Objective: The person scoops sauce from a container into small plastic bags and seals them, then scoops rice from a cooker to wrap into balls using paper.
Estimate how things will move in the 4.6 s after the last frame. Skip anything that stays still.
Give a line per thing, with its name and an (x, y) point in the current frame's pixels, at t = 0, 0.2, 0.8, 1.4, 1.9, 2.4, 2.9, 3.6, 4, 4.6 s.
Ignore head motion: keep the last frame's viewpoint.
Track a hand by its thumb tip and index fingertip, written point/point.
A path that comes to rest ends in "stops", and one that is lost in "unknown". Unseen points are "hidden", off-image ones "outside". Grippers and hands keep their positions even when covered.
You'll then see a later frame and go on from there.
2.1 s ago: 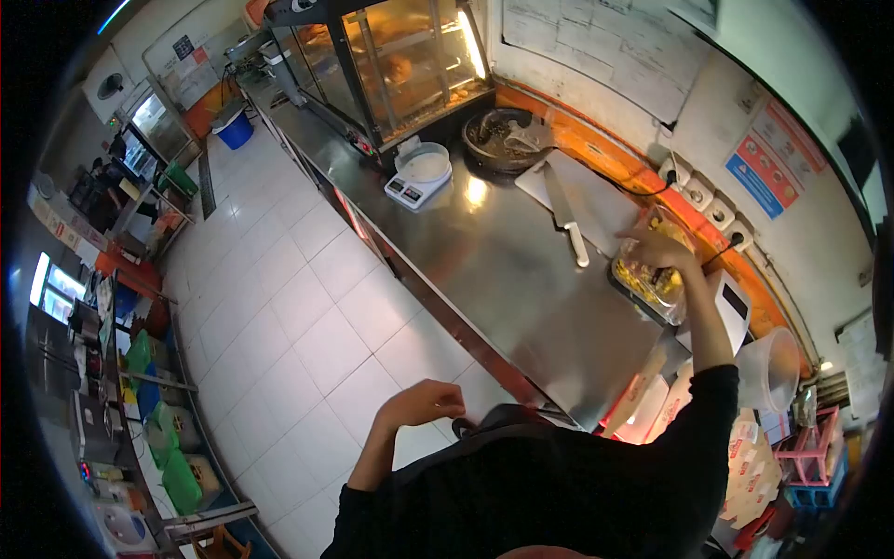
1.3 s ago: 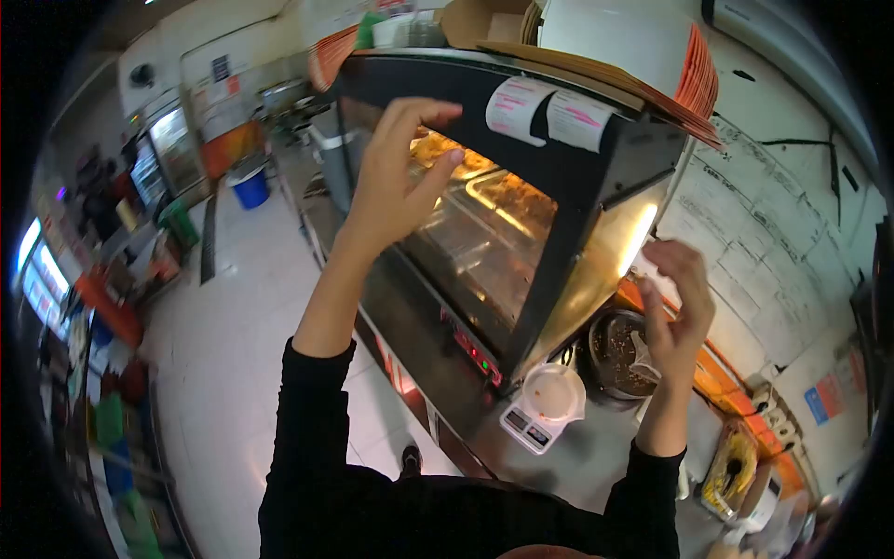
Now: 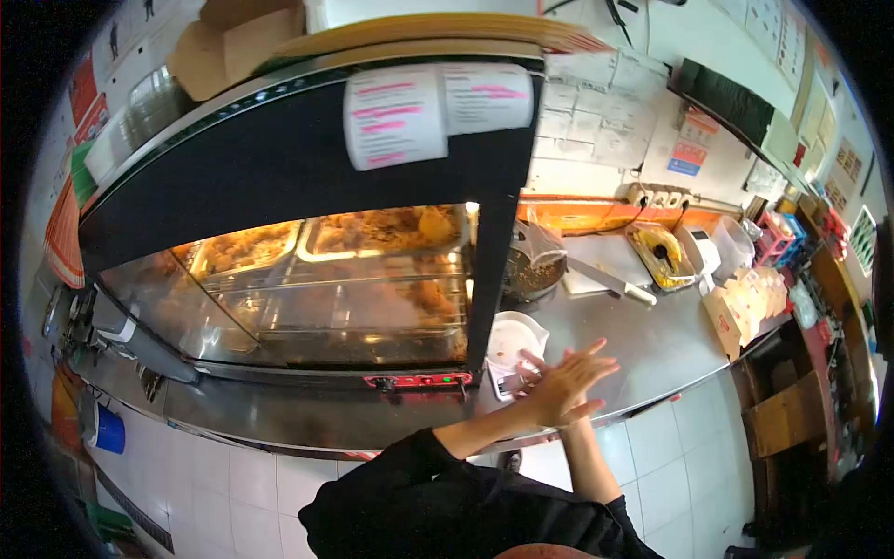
black food scoop: (662, 254) (662, 254) (667, 251) (657, 254) (648, 246) (655, 239) (654, 247) (665, 278) (678, 270) (749, 289)
left hand: (599, 390)/(610, 363) (653, 403)/(665, 377) (680, 301)/(679, 291) (660, 263)/(655, 244) (659, 266)/(651, 243) (656, 267)/(648, 244) (656, 264)/(649, 242) (656, 262)/(650, 242) (654, 260)/(642, 245) (728, 309)/(707, 300)
right hand: (569, 359)/(541, 350) (669, 351)/(640, 338) (672, 260)/(672, 263) (662, 271)/(666, 269) (651, 253)/(649, 236) (660, 244)/(653, 229) (655, 252)/(658, 240) (671, 277)/(665, 272) (680, 264)/(685, 270) (754, 290)/(757, 298)

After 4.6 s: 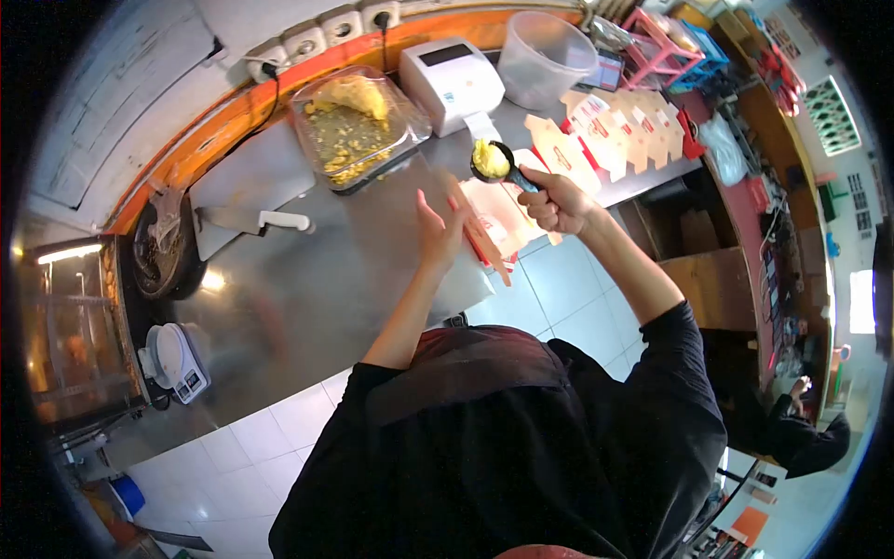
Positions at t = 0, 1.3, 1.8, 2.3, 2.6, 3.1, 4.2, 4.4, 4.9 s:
black food scoop: (500, 165) (523, 234) (523, 230) (518, 231) (502, 237) (516, 209) (355, 119) stops
open paper takeout box: (479, 228) (476, 218) (472, 211) (465, 215) (479, 213) (484, 219) stops
left hand: (463, 204)/(418, 189) (500, 275)/(491, 270) (531, 232)/(517, 213) (515, 245)/(494, 220) (510, 296)/(503, 264) (445, 342)/(435, 320) (329, 402)/(326, 394) (353, 403)/(349, 396) (372, 475)/(364, 463)
right hand: (524, 161)/(531, 183) (550, 231)/(554, 242) (548, 225)/(550, 239) (541, 225)/(547, 239) (523, 244)/(521, 220) (538, 203)/(532, 210) (530, 67)/(533, 61) (537, 62)/(538, 48) (486, 206)/(485, 201)

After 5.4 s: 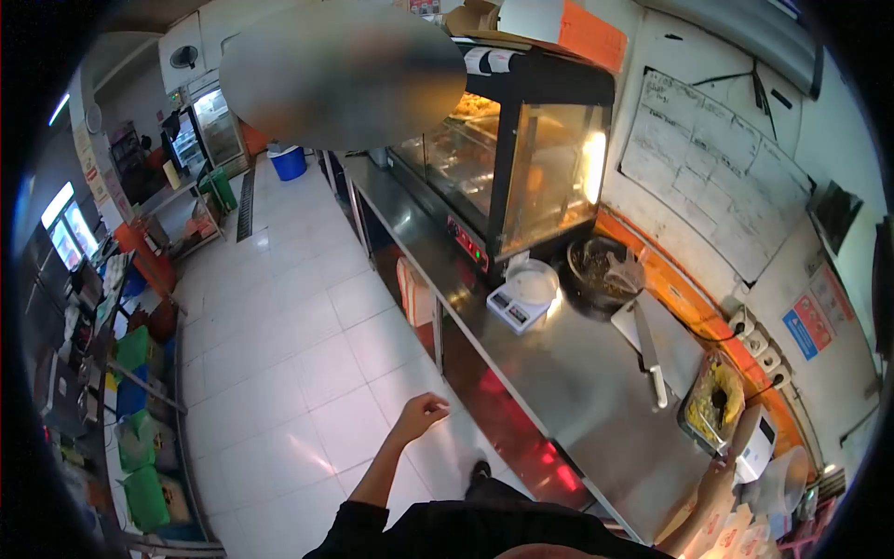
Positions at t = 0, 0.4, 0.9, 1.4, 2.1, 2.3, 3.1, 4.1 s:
left hand: (448, 409)/(445, 403) (457, 176)/(464, 182) (465, 59)/(462, 47) (469, 65)/(467, 46) (476, 75)/(471, 55) (473, 79)/(461, 60) (363, 140)/(370, 131) (329, 133)/(333, 134)
right hand: (714, 462)/(730, 444) (664, 299)/(670, 289) (510, 59)/(508, 47) (507, 52)/(509, 41) (510, 62)/(506, 47) (510, 65)/(506, 47) (375, 239)/(374, 239) (367, 116)/(372, 118)

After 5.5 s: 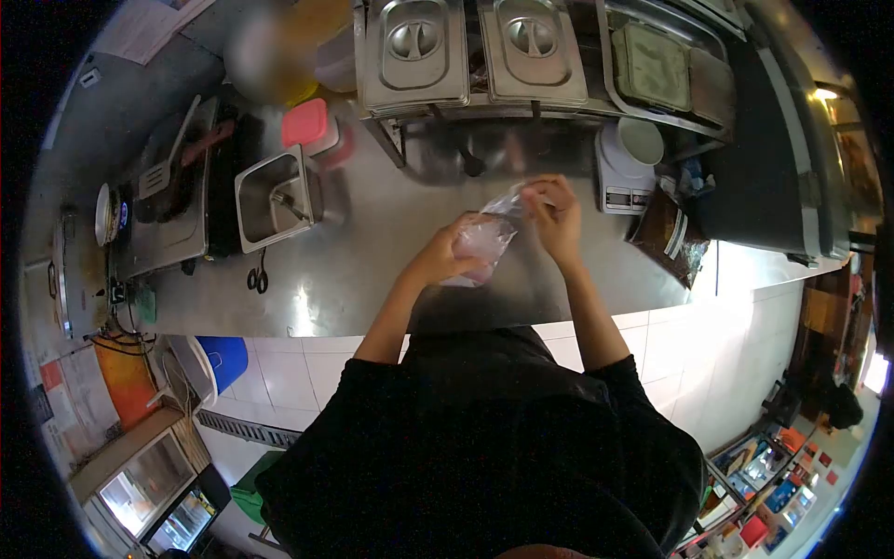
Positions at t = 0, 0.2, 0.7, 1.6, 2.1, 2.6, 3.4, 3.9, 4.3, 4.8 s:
pack of small plastic bags: (478, 252) (473, 252) (472, 264) (475, 148) (483, 114) stops
small clear zip bag: (508, 203) (524, 212) (531, 203) stops
small clear zip bag: hidden hidden hidden (590, 209) (580, 203) (519, 237) (502, 250) (498, 253) (431, 256) (380, 258)
steel pan lid: (532, 45) (532, 45) (532, 45) (532, 45) (532, 45) (532, 45) (532, 45) (532, 45) (529, 43) (518, 266)
left hand: (485, 263)/(487, 215) (479, 272)/(482, 220) (487, 269)/(483, 224) (434, 120)/(434, 118) (543, 195)/(533, 186) (521, 239)/(511, 242) (497, 240)/(482, 227) (505, 273)/(502, 227) (454, 272)/(437, 225) (398, 275)/(366, 229)
right hand: (522, 197)/(522, 190) (530, 194)/(533, 186) (489, 242)/(479, 230) (596, 191)/(600, 186) (593, 186)/(605, 189) (526, 234)/(533, 237) (516, 251)/(524, 248) (527, 244)/(538, 240) (526, 21)/outside (535, 260)/(523, 243)

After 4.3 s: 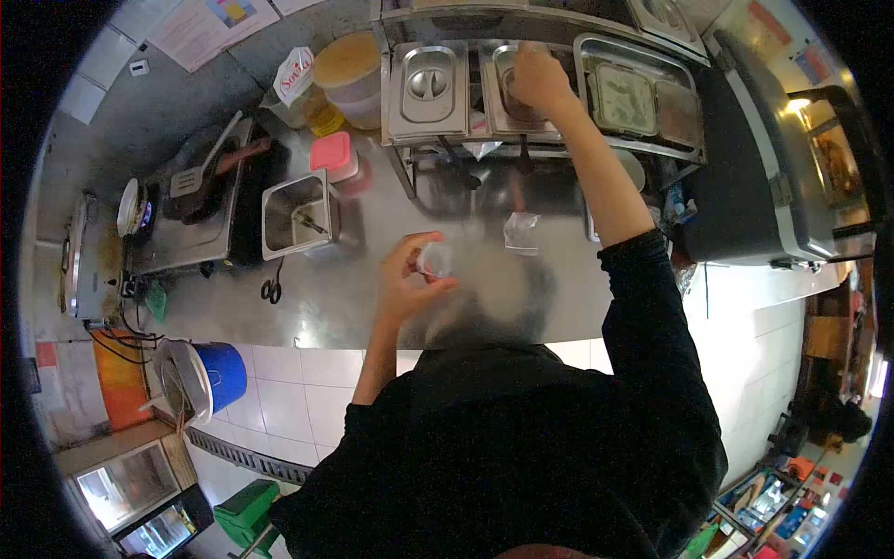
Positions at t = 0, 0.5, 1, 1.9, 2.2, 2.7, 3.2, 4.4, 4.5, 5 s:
small clear zip bag: (434, 261) (390, 264) (381, 250) (373, 252) (381, 251) (438, 142) (521, 63) (535, 61) (534, 61) (524, 67)
steel pan lid: (520, 88) (512, 285) (498, 287) stops
long black sauce ladle: (524, 148) (524, 148) (541, 97) (560, 124) (562, 136) (572, 121) (609, 49) stops
left hand: (454, 276)/(440, 234) (405, 280)/(380, 238) (400, 267)/(373, 220) (393, 266)/(366, 219) (401, 270)/(372, 220) (457, 172)/(437, 105) (538, 79)/(520, 43) (553, 68)/(532, 38) (553, 67)/(532, 37) (541, 72)/(522, 35)
right hand: (517, 69)/(527, 51) (528, 280)/(518, 266) (545, 110)/(556, 109) (610, 144)/(596, 138) (616, 158)/(601, 153) (626, 140)/(611, 135) (674, 82)/(656, 76) (681, 107)/(667, 94) (676, 109)/(662, 97) (682, 88)/(663, 78)

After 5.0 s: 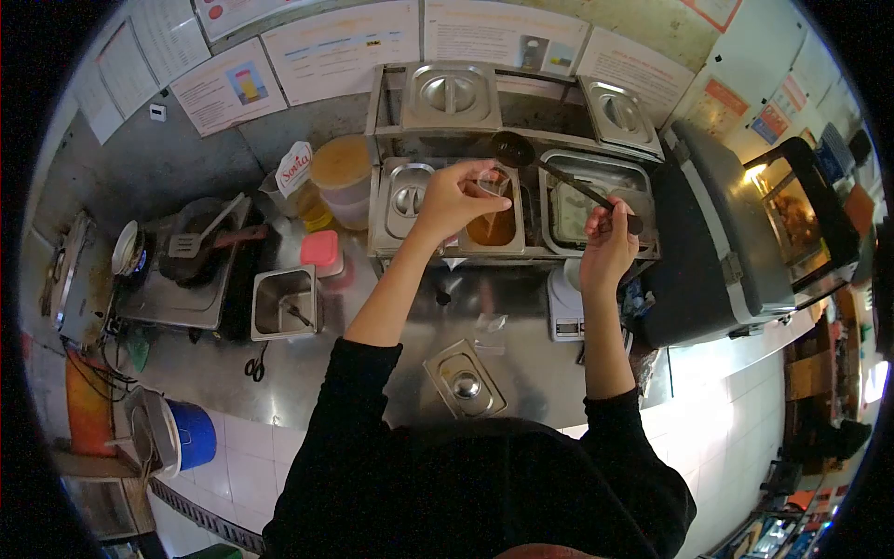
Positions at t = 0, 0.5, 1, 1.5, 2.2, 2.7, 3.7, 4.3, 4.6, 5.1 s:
small clear zip bag: (490, 333) (490, 333) (490, 333) (490, 333) (490, 331) (496, 343) (490, 371) (486, 364) (489, 362) (478, 343)
small clear zip bag: (492, 194) (466, 239) (486, 318) (524, 364) (548, 382) (567, 340) stops
long black sauce ladle: (566, 179) (503, 248) stops
left hand: (505, 200)/(492, 163) (462, 232)/(493, 187) (475, 294)/(477, 280) (513, 349)/(509, 340) (509, 345)/(508, 329) (503, 346)/(500, 339) (496, 386)/(491, 385) (484, 369)/(473, 368) (488, 366)/(479, 355) (483, 354)/(477, 336)
right hand: (626, 203)/(610, 196) (510, 252)/(538, 188) (517, 306)/(522, 274) (544, 351)/(546, 344) (562, 365)/(562, 362) (532, 343)/(539, 325) (499, 376)/(504, 382) (504, 375)/(505, 380) (495, 368)/(497, 374) (496, 358)/(502, 364)

